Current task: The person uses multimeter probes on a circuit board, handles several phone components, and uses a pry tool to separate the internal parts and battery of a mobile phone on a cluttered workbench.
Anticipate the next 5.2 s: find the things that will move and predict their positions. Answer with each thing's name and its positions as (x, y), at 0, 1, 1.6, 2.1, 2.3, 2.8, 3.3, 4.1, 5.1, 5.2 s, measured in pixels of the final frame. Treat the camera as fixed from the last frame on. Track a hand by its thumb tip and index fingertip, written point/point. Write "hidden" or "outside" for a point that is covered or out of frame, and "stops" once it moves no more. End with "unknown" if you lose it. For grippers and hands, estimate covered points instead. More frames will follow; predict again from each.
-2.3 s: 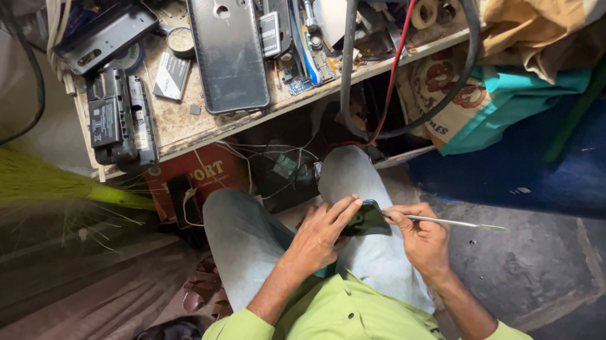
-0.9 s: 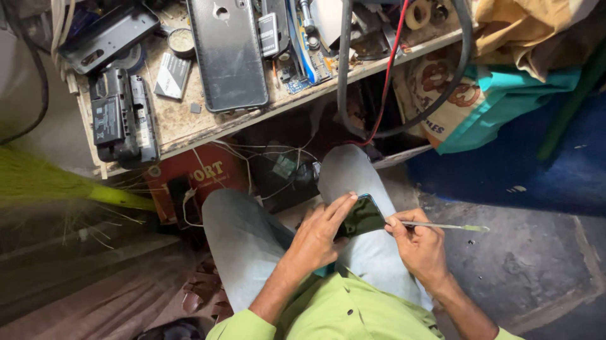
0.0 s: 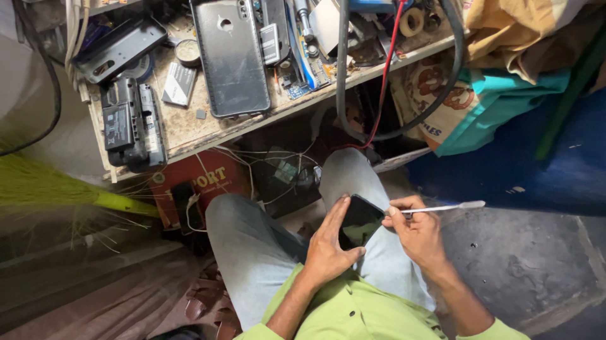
smartphone body with screen and battery: (355, 227) (360, 228) (360, 228) (357, 229) (351, 229) (348, 240) (351, 242) (357, 235) (361, 226) (369, 228)
blue phone back cover: hidden hidden hidden hidden (362, 229) (354, 242) (354, 244) (361, 241) (382, 232) hidden
thin metal pry tool: (436, 209) (439, 217) (418, 223) (441, 233) (440, 234) (401, 214) (399, 217) (420, 220) (436, 211) (436, 214)
left hand: (363, 253)/(346, 196) (371, 248)/(345, 197) (371, 244)/(341, 197) (372, 238)/(339, 197) (360, 233)/(353, 200) (343, 220)/(372, 223) (347, 222)/(369, 208) (366, 231)/(375, 212) (378, 246)/(367, 196) (376, 259)/(369, 194)
right hand: (393, 209)/(392, 205) (395, 210)/(396, 207) (380, 231)/(379, 228) (395, 233)/(389, 228) (402, 211)/(399, 201) (367, 218)/(367, 199) (365, 230)/(375, 201) (383, 227)/(394, 206) (398, 203)/(386, 192) (400, 208)/(379, 200)

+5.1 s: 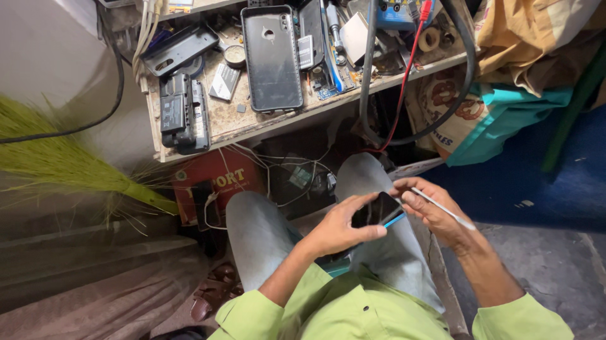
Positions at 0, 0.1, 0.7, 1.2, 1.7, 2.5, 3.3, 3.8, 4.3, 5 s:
smartphone body with screen and battery: (369, 217) (377, 219) (374, 226) (367, 198) (354, 201) (340, 208) (331, 208) (333, 208) (334, 207) (323, 207)
blue phone back cover: (388, 223) hidden hidden hidden (375, 198) (361, 200) (358, 199) (359, 199) (364, 195) (365, 184)
thin metal pry tool: (438, 206) (439, 208) (443, 230) (426, 252) (402, 264) (398, 270) (396, 262) (396, 261) (402, 258) (440, 240)
left hand: (384, 234)/(375, 190) (382, 244)/(378, 187) (363, 249)/(407, 190) (375, 201)/(311, 160) (374, 207)/(342, 167) (343, 212)/(343, 167) (323, 208)/(342, 192) (328, 207)/(344, 190) (324, 206)/(344, 189) (303, 204)/(327, 185)
right hand: (404, 197)/(394, 189) (406, 202)/(387, 196) (409, 231)/(391, 227) (387, 244)/(380, 215) (370, 245)/(370, 220) (363, 248)/(367, 223) (364, 246)/(372, 220) (363, 248)/(372, 220) (371, 242)/(379, 215) (407, 226)/(416, 184)

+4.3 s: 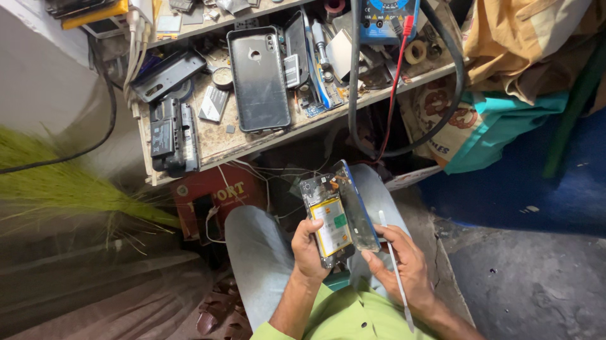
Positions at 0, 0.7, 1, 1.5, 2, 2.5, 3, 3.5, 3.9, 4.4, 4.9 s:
smartphone body with screen and battery: (328, 221) (315, 222) (290, 238) (267, 241) (264, 240) (264, 236) (262, 236) (262, 236) (262, 237) (257, 240) (264, 241)
blue phone back cover: (357, 208) (356, 198) (329, 212) (303, 213) (301, 210) (302, 208) (299, 207) (300, 208) (298, 207) (294, 212) (297, 216)
thin metal pry tool: (397, 271) (429, 254) (462, 185) (315, 23) (304, 39) (294, 55) (284, 71) stops
small grey screwdriver: (320, 42) (320, 42) (320, 42) (320, 42) (320, 42) (313, 38) (326, 37) (329, 29) (298, 171) (278, 198) (273, 204)
left hand: (317, 221)/(337, 203) (295, 221)/(318, 200) (268, 239)/(294, 216) (249, 244)/(272, 221) (247, 242)/(272, 222) (244, 239)/(268, 218) (244, 238)/(269, 218) (246, 239)/(269, 218) (250, 240)/(268, 215) (252, 247)/(269, 218) (260, 248)/(274, 216)
right hand: (365, 255)/(372, 227) (399, 239)/(405, 196) (403, 168)/(390, 164) (336, 71)/(355, 54) (332, 68)/(319, 56) (321, 66)/(327, 49) (331, 47)/(331, 43) (331, 36)/(335, 27) (309, 183)/(301, 164) (289, 210)/(286, 191) (277, 210)/(285, 197)

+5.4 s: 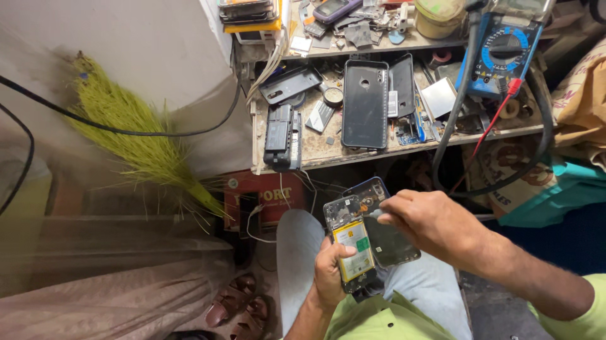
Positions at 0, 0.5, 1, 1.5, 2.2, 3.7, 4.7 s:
small grey screwdriver: (380, 213) (380, 209) (378, 211) (380, 210) (390, 203) (404, 104) (364, 211)
right hand: (385, 222)/(383, 208) (390, 227)/(375, 201) (393, 226)/(375, 210) (384, 222)/(372, 208) (397, 214)/(386, 201) (400, 121)/(383, 98) (371, 220)/(363, 207)

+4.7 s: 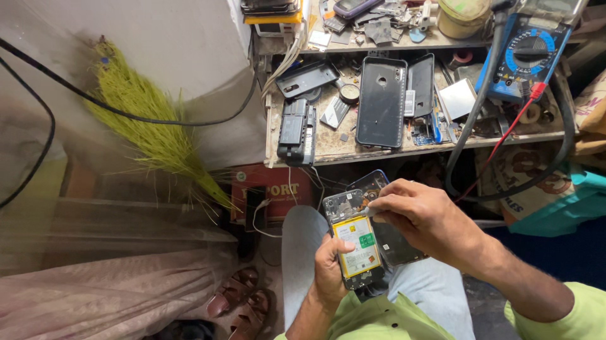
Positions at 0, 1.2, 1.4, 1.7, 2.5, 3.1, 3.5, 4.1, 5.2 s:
small grey screwdriver: (373, 211) (366, 213) (366, 212) (370, 209) (372, 209) (415, 117) (403, 115) (544, 57) (538, 62)
blue digital multimeter: (533, 42) (533, 42) (533, 42) (533, 42) (533, 42) (533, 42) (533, 42) (533, 42) (546, 38)
left hand: (348, 243)/(362, 221) (347, 243)/(360, 223) (346, 243)/(361, 224) (348, 243)/(361, 224) (348, 244)/(363, 224) (343, 249)/(358, 229) (343, 250)/(360, 229) (339, 250)/(354, 232) (353, 253)/(366, 234)
right hand: (380, 220)/(373, 206) (379, 226)/(362, 212) (378, 225)/(365, 210) (377, 221)/(368, 207) (389, 219)/(371, 212) (410, 120)/(419, 108) (406, 133)/(389, 104) (529, 65)/(533, 58) (524, 56)/(544, 59)

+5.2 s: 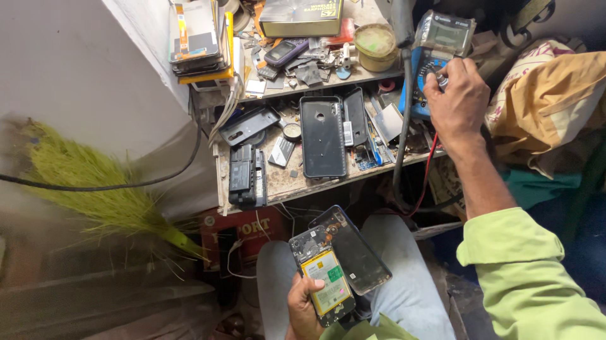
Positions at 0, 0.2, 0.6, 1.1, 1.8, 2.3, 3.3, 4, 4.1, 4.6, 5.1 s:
blue phone back cover: (355, 250) (357, 250) (360, 250) (361, 253) (358, 266) (352, 268) (353, 250) (348, 254) (349, 259) (352, 262) (354, 260)
small grey screwdriver: (440, 80) (440, 77) (446, 73) (454, 81) (339, 259) (334, 267) (336, 164) (330, 229) (326, 235) (321, 239) (323, 242)
blue digital multimeter: (437, 61) (436, 60) (440, 60) (429, 71) stops
left hand: (317, 282)/(328, 259) (317, 282)/(330, 259) (320, 282)/(333, 260) (321, 284)/(334, 262) (316, 280)/(328, 249) (314, 281)/(326, 252) (310, 282)/(326, 258) (307, 273)/(320, 249) (309, 275)/(321, 249) (313, 276)/(325, 249) (314, 275)/(323, 251)
right hand: (428, 77)/(444, 77) (432, 73)/(445, 74) (439, 69)/(451, 73) (442, 72)/(455, 76) (342, 256)/(327, 242) (335, 256)/(323, 242) (325, 165)/(329, 159) (329, 240)/(323, 224) (327, 243)/(316, 228) (325, 246)/(320, 233) (332, 248)/(324, 233)

